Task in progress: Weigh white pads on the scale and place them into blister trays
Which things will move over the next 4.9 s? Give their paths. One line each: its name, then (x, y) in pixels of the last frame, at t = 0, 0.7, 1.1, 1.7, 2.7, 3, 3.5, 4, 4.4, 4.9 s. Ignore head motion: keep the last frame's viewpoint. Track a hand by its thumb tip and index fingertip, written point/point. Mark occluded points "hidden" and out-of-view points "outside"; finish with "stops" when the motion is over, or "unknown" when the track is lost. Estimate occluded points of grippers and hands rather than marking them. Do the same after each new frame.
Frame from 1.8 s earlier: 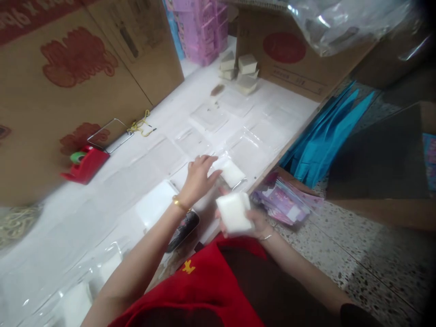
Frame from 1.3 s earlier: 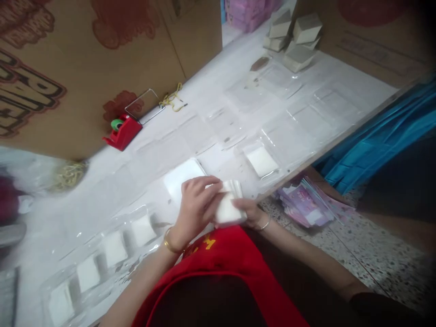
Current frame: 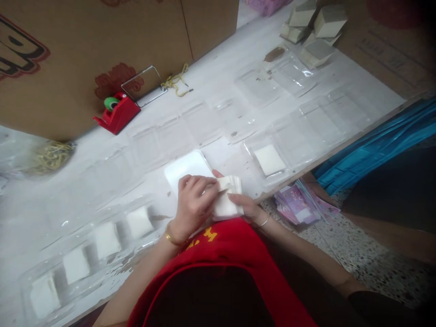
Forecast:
thick stack of white pads: (228, 197) (222, 197) (229, 194) (244, 180) (237, 189) (242, 192) (280, 190) (289, 181) (298, 182) (327, 184)
small stack of white pads: hidden hidden (192, 181) (189, 178) (192, 180) (197, 175) (297, 131) (295, 137) stops
left hand: (215, 190)/(221, 190) (212, 186)/(213, 190) (188, 170)/(186, 174) (159, 170)/(160, 171) (183, 175)/(180, 175) (189, 167)/(181, 172) (296, 127)/(295, 127) (281, 174)/(285, 171) (284, 168)/(284, 172) (299, 124)/(297, 130)
right hand: (228, 195)/(211, 177) (222, 194)/(204, 181) (227, 196)/(216, 172) (255, 180)/(235, 158) (244, 188)/(227, 167) (249, 194)/(228, 172) (292, 196)/(263, 169) (298, 178)/(271, 160) (307, 179)/(283, 155) (345, 182)/(319, 160)

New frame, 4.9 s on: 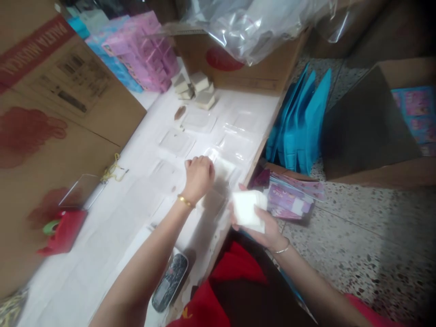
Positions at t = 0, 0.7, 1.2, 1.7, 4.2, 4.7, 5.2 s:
thick stack of white pads: (249, 210) (244, 210) (205, 250) (186, 270) (183, 275) (178, 275) (174, 275)
left hand: (210, 166)/(211, 171) (213, 167)/(214, 164) (191, 242)/(196, 232) (168, 278)/(172, 264) (171, 270)/(174, 260) (170, 267)/(173, 262) (163, 285)/(165, 288)
right hand: (254, 206)/(239, 187) (248, 207)/(231, 188) (204, 253)/(190, 256) (177, 274)/(169, 245) (171, 279)/(177, 261) unknown

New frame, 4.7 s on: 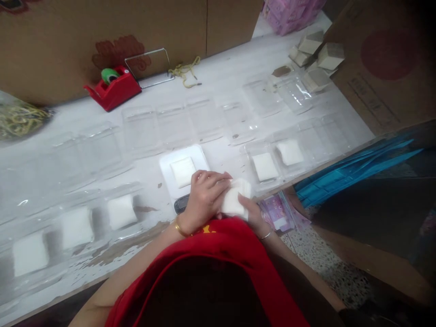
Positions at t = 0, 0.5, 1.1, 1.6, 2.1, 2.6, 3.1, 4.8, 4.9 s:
thick stack of white pads: (235, 197) (232, 195) (231, 195) (245, 189) (245, 191) (245, 190) (308, 199) (231, 199) (226, 198)
small stack of white pads: (183, 172) (183, 172) (183, 172) (183, 172) (183, 172) (192, 175) (335, 131) (318, 141) (318, 141)
left hand: (226, 187)/(231, 186) (221, 195)/(221, 197) (177, 168)/(181, 158) (151, 160)/(153, 159) (163, 163)/(165, 160) (182, 170)/(173, 174) (312, 127)/(305, 125) (221, 191)/(226, 189) (213, 189)/(218, 189)

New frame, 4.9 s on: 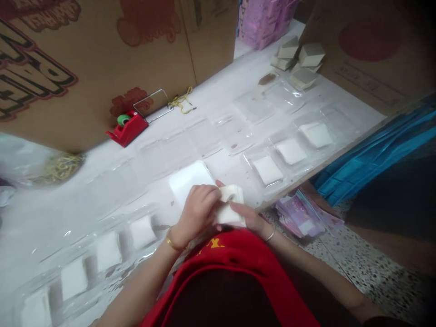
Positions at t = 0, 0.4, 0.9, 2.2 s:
thick stack of white pads: (230, 206) (232, 203) (252, 191) (233, 198)
left hand: (216, 200)/(221, 199) (189, 179)/(189, 181) (168, 175)/(170, 176) (206, 193)/(205, 195)
right hand: (228, 201)/(209, 198) (228, 204)/(217, 187) (260, 186)/(245, 169) (241, 190)/(219, 185)

